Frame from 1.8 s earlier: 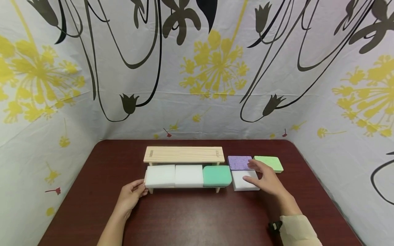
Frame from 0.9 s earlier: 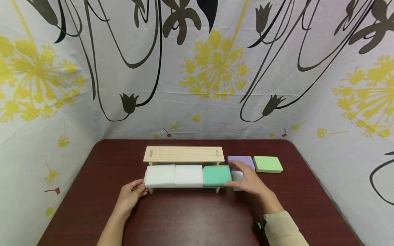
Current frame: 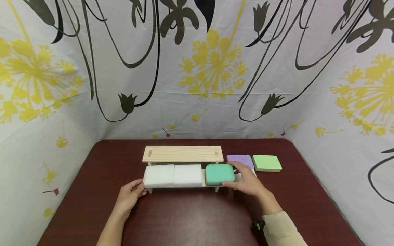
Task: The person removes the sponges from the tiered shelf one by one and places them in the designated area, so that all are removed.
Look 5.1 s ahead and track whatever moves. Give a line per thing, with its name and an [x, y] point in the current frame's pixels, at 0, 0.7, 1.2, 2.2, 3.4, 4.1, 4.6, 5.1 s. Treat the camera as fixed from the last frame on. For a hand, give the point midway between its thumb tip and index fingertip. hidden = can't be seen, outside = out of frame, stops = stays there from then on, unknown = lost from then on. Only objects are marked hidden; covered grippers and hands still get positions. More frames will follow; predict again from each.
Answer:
teal green sponge: [220, 174] [234, 173] [245, 174] [260, 175] [274, 177] [271, 177] stops
right hand: [228, 173] [243, 172] [254, 173] [270, 173] [284, 175] [282, 176] [280, 169] [264, 166]

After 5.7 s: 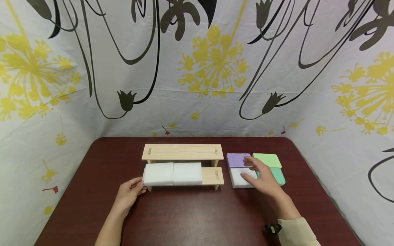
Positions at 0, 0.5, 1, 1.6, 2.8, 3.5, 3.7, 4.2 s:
right hand: [246, 166] [234, 168] [225, 170] [216, 172] [203, 174] stops

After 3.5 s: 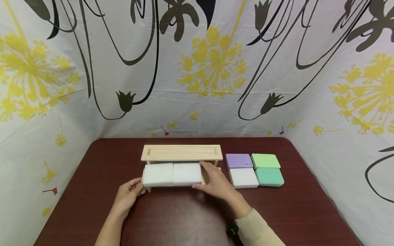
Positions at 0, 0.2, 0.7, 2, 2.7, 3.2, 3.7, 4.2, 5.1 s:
white rectangular sponge: [187, 174] [187, 175] [189, 176] [210, 179] [219, 182] [226, 186] [231, 188] [238, 190] [248, 198]
right hand: [199, 173] [199, 173] [201, 175] [222, 179] [230, 183] [237, 187] [242, 188] [251, 190] [259, 198]

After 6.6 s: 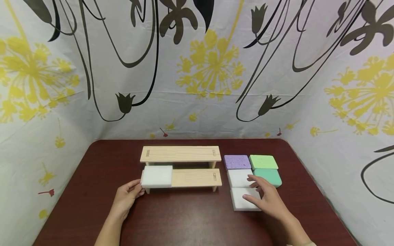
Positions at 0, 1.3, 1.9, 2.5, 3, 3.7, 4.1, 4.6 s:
right hand: [249, 186] [216, 176] [203, 174] [193, 176] [185, 177] [179, 177] [174, 175] [170, 176]

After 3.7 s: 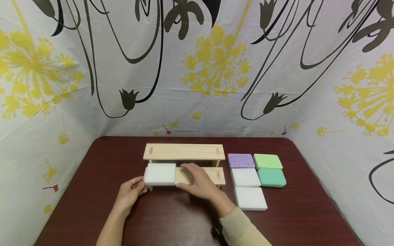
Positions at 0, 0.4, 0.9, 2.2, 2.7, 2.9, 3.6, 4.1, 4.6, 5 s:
white rectangular sponge: [160, 174] [160, 174] [160, 174] [178, 177] [189, 180] [191, 180] [205, 182] [217, 184] [230, 184] [242, 186]
right hand: [182, 175] [177, 173] [173, 174] [192, 178] [202, 179] [204, 179] [219, 181] [231, 183] [244, 184] [256, 187]

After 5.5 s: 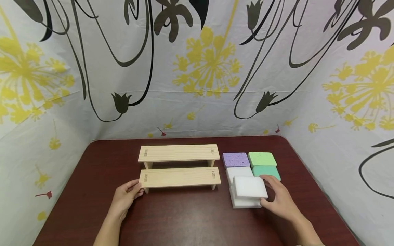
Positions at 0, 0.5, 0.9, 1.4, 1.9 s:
white rectangular sponge: [250, 187] [262, 189] [270, 189] [280, 191] [277, 194]
right hand: [264, 187] [276, 189] [284, 189] [292, 191] [289, 194]

